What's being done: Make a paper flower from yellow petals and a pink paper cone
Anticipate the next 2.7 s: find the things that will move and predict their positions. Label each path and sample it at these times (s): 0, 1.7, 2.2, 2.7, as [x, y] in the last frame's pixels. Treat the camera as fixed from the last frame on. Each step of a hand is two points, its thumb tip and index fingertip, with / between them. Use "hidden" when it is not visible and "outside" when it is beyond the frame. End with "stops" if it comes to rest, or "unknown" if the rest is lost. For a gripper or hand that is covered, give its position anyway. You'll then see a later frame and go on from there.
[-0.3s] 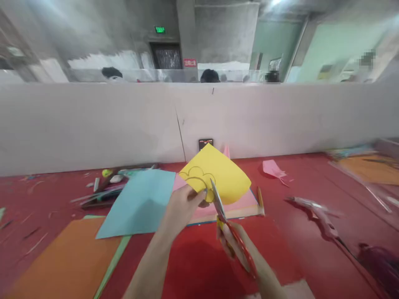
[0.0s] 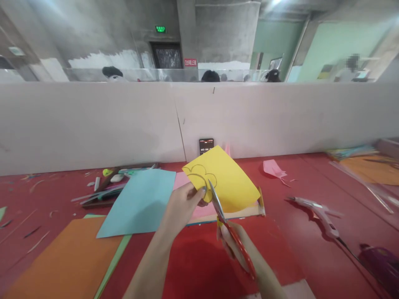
yellow paper with drawn petal outlines: [220, 178] [224, 190] [208, 170] [212, 167]
scissors with red and yellow handles: hidden [224, 226] [228, 221] [232, 216]
left hand: [206, 190]/[207, 195] [202, 184]/[203, 188] [207, 184]/[206, 183] [213, 187]/[209, 181]

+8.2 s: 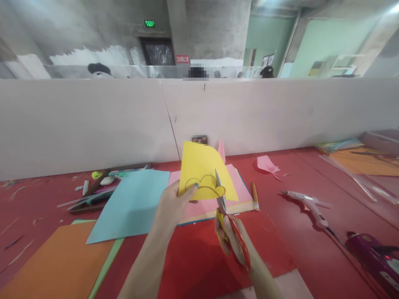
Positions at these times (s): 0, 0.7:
left hand: [198, 185]/[198, 185] [209, 184]/[206, 182]

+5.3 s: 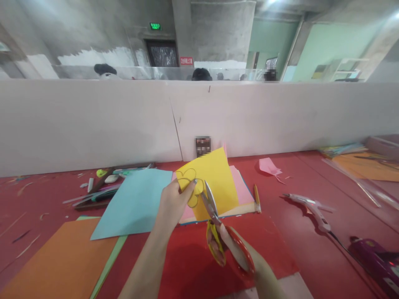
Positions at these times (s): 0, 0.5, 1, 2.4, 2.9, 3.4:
yellow paper with drawn petal outlines: [209, 181] [221, 182] [222, 181] [222, 184] [222, 186] [221, 189]
left hand: [196, 182]/[193, 191] [208, 188]/[208, 186] [207, 186]/[207, 186] [206, 188]/[207, 185] [203, 188]/[203, 191] [200, 187]/[198, 195]

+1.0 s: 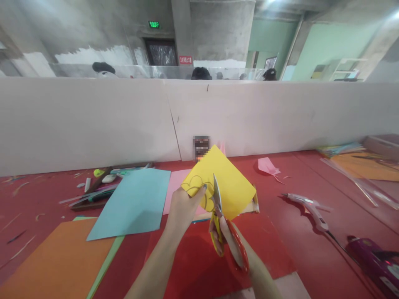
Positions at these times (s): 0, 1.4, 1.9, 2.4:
left hand: [205, 187]/[205, 186] [203, 189]/[204, 185] [200, 188]/[200, 191] [197, 187]/[196, 195]
right hand: [223, 216]/[214, 234] [219, 220]/[212, 234] [218, 221]/[215, 235] [215, 222]/[213, 238]

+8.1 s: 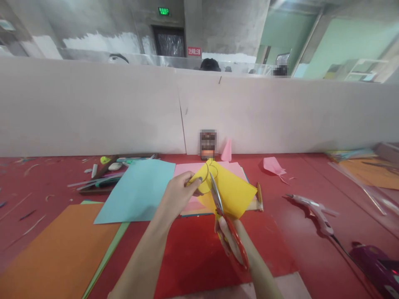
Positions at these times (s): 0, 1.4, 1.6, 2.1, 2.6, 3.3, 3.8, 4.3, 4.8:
yellow paper with drawn petal outlines: [224, 189] [222, 188] [222, 187] [223, 188] [220, 187] [217, 182] [217, 182] stops
left hand: [202, 180]/[200, 186] [202, 179]/[201, 181] [202, 178]/[202, 181] [202, 177]/[200, 182] [216, 190]/[216, 193] [212, 188]/[208, 195] [212, 187]/[212, 191] [211, 185]/[207, 195] [212, 187]/[211, 194]
right hand: [220, 219]/[217, 230] [219, 219]/[219, 232] [219, 218]/[219, 233] [220, 220]/[215, 234] [227, 214]/[218, 228] [223, 214]/[217, 227] stops

